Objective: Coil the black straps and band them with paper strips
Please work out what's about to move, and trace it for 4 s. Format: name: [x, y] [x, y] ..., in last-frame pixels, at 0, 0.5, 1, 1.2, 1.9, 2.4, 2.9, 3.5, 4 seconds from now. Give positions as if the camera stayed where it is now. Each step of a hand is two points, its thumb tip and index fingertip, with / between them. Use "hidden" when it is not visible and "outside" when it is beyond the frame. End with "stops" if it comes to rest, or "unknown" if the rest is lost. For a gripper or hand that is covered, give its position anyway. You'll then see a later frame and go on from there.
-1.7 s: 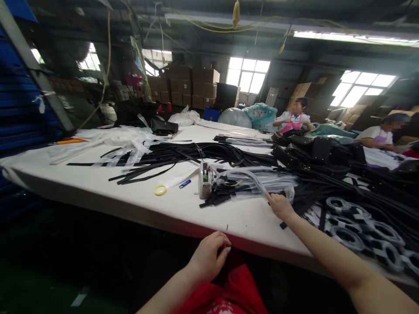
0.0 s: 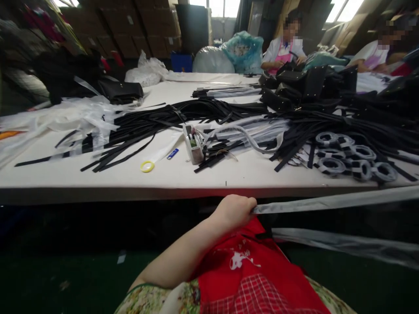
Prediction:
black strap in clear plastic sleeve: [327, 201] [262, 215] [276, 205] [273, 200] [277, 201] [282, 187] [291, 162] [309, 182] [284, 176]
left hand: [252, 215]/[252, 215] [245, 231]/[237, 229] [243, 223]/[238, 239] [243, 178]/[247, 187] [277, 211]/[272, 227] [272, 188]/[267, 193] [285, 149]/[299, 155] [312, 182]/[299, 192] [287, 181]/[279, 185]

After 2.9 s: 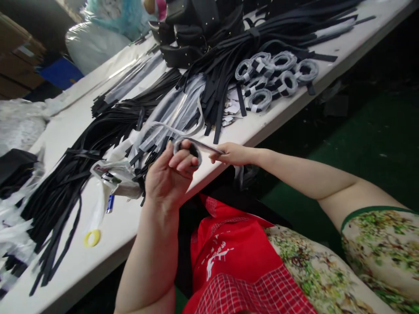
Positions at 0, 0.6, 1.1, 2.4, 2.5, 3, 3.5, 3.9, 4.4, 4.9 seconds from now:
black strap in clear plastic sleeve: [195, 147] [227, 152] [200, 166] [167, 190] [169, 190] [192, 222] [205, 255] [194, 259] [189, 256] [187, 256]
brown and white paper strip: hidden hidden hidden hidden hidden hidden hidden [146, 167] [179, 228] [188, 239]
left hand: [169, 143]/[183, 144] [226, 155]/[224, 170] [207, 168]/[208, 173] [146, 185]/[162, 182] [151, 190]/[166, 184] [181, 207]/[187, 198] [189, 237]/[199, 233] [180, 246]/[191, 240] [177, 242]/[190, 236] [169, 242]/[190, 232]
right hand: [209, 162]/[214, 165] [232, 148]/[229, 145] [213, 179]/[217, 190] [173, 186]/[176, 198] [172, 185]/[179, 195] [186, 221]/[190, 214] [191, 237]/[196, 231] [150, 167]/[152, 167] [184, 227]/[182, 229] [192, 239]/[196, 237]

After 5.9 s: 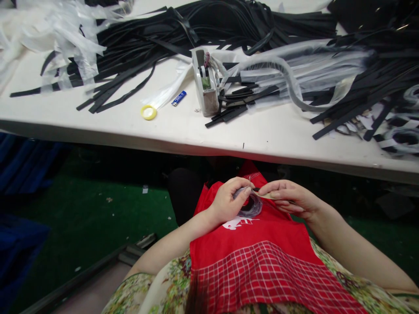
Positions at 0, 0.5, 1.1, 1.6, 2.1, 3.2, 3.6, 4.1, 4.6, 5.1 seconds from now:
brown and white paper strip: [261, 195] [261, 196] [259, 195] [259, 195] [265, 203] [260, 196] [260, 196] [258, 196] [261, 193] [277, 185]
brown and white paper strip: hidden hidden hidden hidden hidden hidden hidden hidden [265, 184] [287, 126]
left hand: [250, 190]/[255, 190] [250, 191]/[254, 191] [251, 191]/[255, 191] [249, 192]/[256, 192] [251, 193]/[254, 192] [254, 194]/[260, 198] [253, 194]/[260, 196] [247, 196]/[253, 194] [250, 193]/[251, 193] [247, 192]/[248, 192]
right hand: [270, 197]/[259, 196] [270, 199]/[259, 197] [270, 199]/[259, 197] [271, 199]/[259, 198] [268, 203]/[257, 195] [260, 195]/[265, 200] [259, 194]/[264, 200] [264, 190]/[263, 193] [269, 178]/[268, 187] [286, 145]/[283, 140]

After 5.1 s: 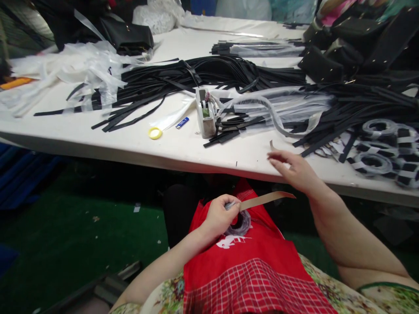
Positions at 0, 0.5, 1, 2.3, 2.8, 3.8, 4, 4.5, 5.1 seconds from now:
brown and white paper strip: [265, 198] [273, 220] [273, 220] [245, 204] [244, 218] [236, 201] [238, 204] stops
brown and white paper strip: [272, 147] [288, 155] stops
left hand: [239, 205]/[240, 206] [245, 200]/[246, 206] [246, 201]/[246, 206] [239, 200]/[240, 205] [234, 197]/[240, 203] unknown
right hand: [270, 163]/[268, 159] [248, 205]/[255, 214] [248, 205]/[254, 216] [255, 207]/[249, 205] [242, 218]/[238, 216] [235, 195]/[237, 199] [237, 195]/[240, 207] [238, 197]/[239, 206] [239, 210]/[242, 212]

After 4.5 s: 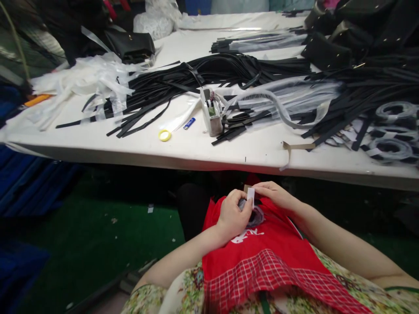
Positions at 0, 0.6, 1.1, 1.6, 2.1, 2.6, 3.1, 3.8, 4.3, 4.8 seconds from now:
black strap in clear plastic sleeve: [252, 215] [256, 214] [241, 201] [235, 191] [224, 187] [224, 185] [217, 172] [226, 176] [222, 167] [361, 121]
brown and white paper strip: [251, 196] [254, 198] [241, 195] [230, 186] [218, 187] [219, 185] [212, 174] [220, 180] [229, 162] hidden
left hand: [250, 199]/[249, 205] [255, 205]/[247, 197] [243, 196]/[246, 190] [229, 185]/[234, 179] [216, 186]/[220, 178] [218, 181]/[219, 174] [214, 174]/[210, 164] [213, 177]/[217, 166] [222, 177]/[226, 165] unknown
right hand: [251, 190]/[252, 199] [253, 202]/[255, 204] [253, 207]/[238, 192] [243, 193]/[229, 173] [209, 109]/[213, 116] [211, 126]/[217, 131] [216, 177]/[225, 184] [217, 180]/[222, 185] [232, 186]/[225, 180] [361, 122]/[370, 124]

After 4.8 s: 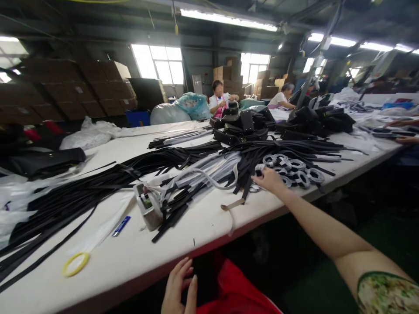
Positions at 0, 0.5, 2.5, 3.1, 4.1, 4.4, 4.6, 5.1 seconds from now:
black strap in clear plastic sleeve: [260, 172] [269, 165] stops
black strap in clear plastic sleeve: [206, 176] [206, 176] [288, 268] [243, 288] [248, 239] [252, 263] [248, 278] [264, 292]
right hand: [254, 178]/[260, 177] [225, 197]/[223, 197] [283, 253]/[269, 230] [253, 273]/[267, 278] [250, 235]/[258, 251] unknown

